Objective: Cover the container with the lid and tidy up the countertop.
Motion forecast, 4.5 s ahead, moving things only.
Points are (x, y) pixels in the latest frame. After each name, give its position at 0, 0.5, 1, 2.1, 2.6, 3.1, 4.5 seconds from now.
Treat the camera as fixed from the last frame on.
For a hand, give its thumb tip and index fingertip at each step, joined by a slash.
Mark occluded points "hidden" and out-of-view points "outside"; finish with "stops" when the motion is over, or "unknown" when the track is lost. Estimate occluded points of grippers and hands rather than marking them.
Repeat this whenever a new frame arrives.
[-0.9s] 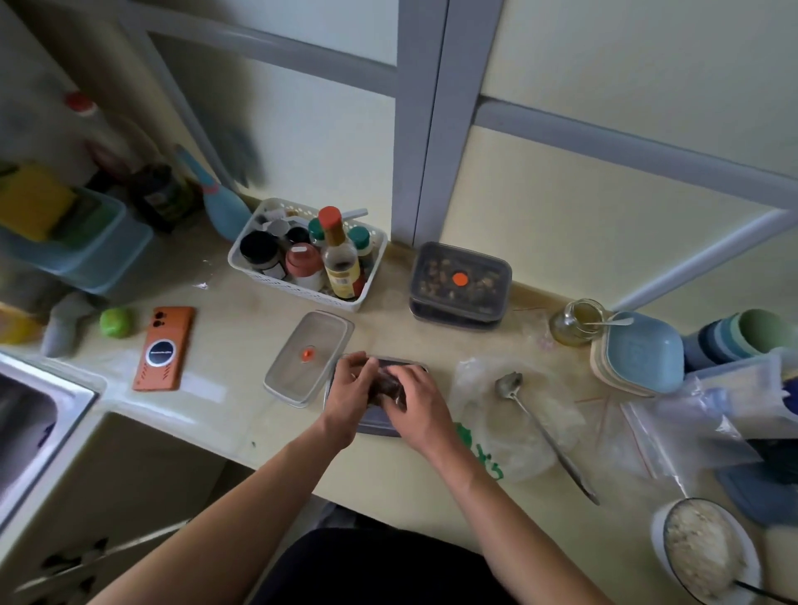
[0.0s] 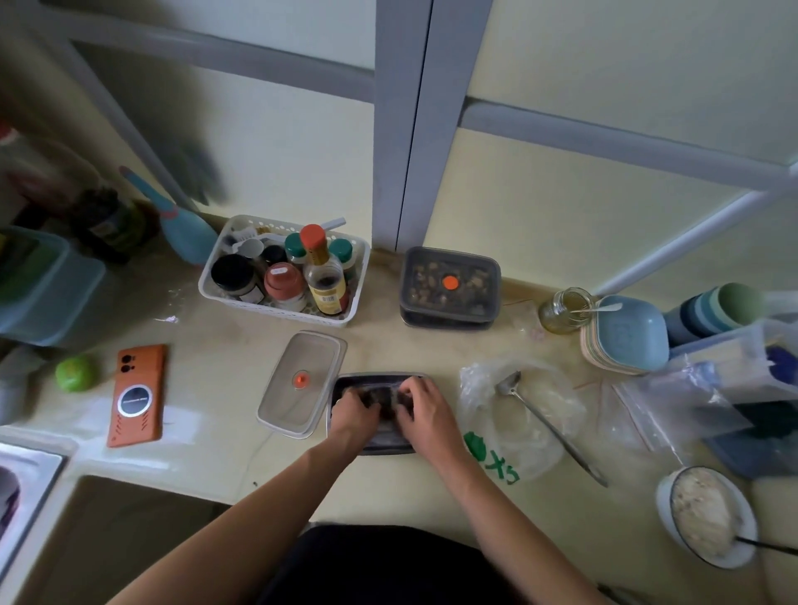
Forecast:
translucent lid with orange valve: (302, 382) (302, 382) (304, 379) (375, 400) (383, 408) stops
left hand: (373, 407)/(370, 407) (378, 400)/(362, 392) (301, 448)/(289, 395) (336, 378)/(322, 369) (339, 384)/(335, 381) (338, 390)/(327, 385) (386, 411)/(361, 373)
right hand: (402, 407)/(404, 398) (407, 420)/(418, 395) (406, 412)/(418, 392) (433, 383)/(431, 380) (436, 387)/(438, 388) (435, 391)/(437, 392) (394, 399)/(420, 368)

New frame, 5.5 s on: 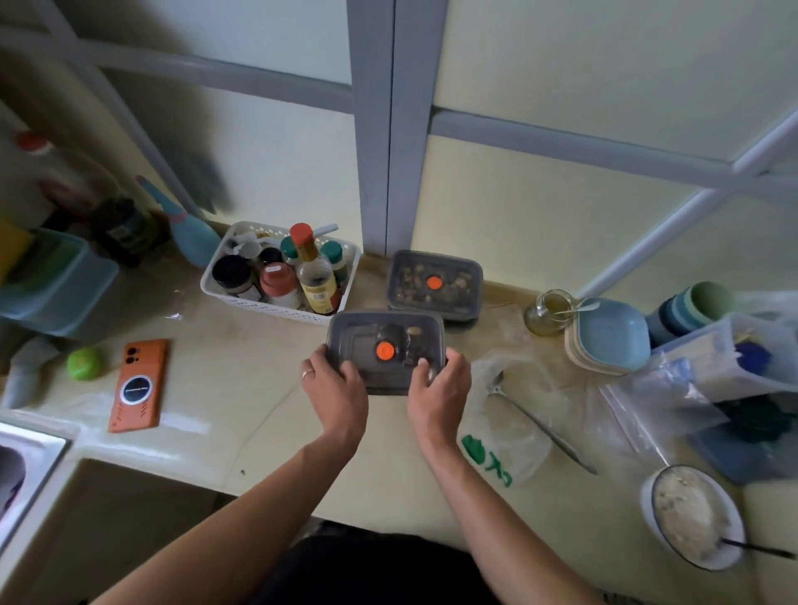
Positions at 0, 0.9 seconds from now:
translucent lid with orange valve: (387, 351) (442, 266)
dark rectangular food container: (387, 358) (441, 271)
left hand: (340, 368)/(330, 350) (404, 288)/(391, 262)
right hand: (424, 363)/(441, 357) (477, 295)/(494, 275)

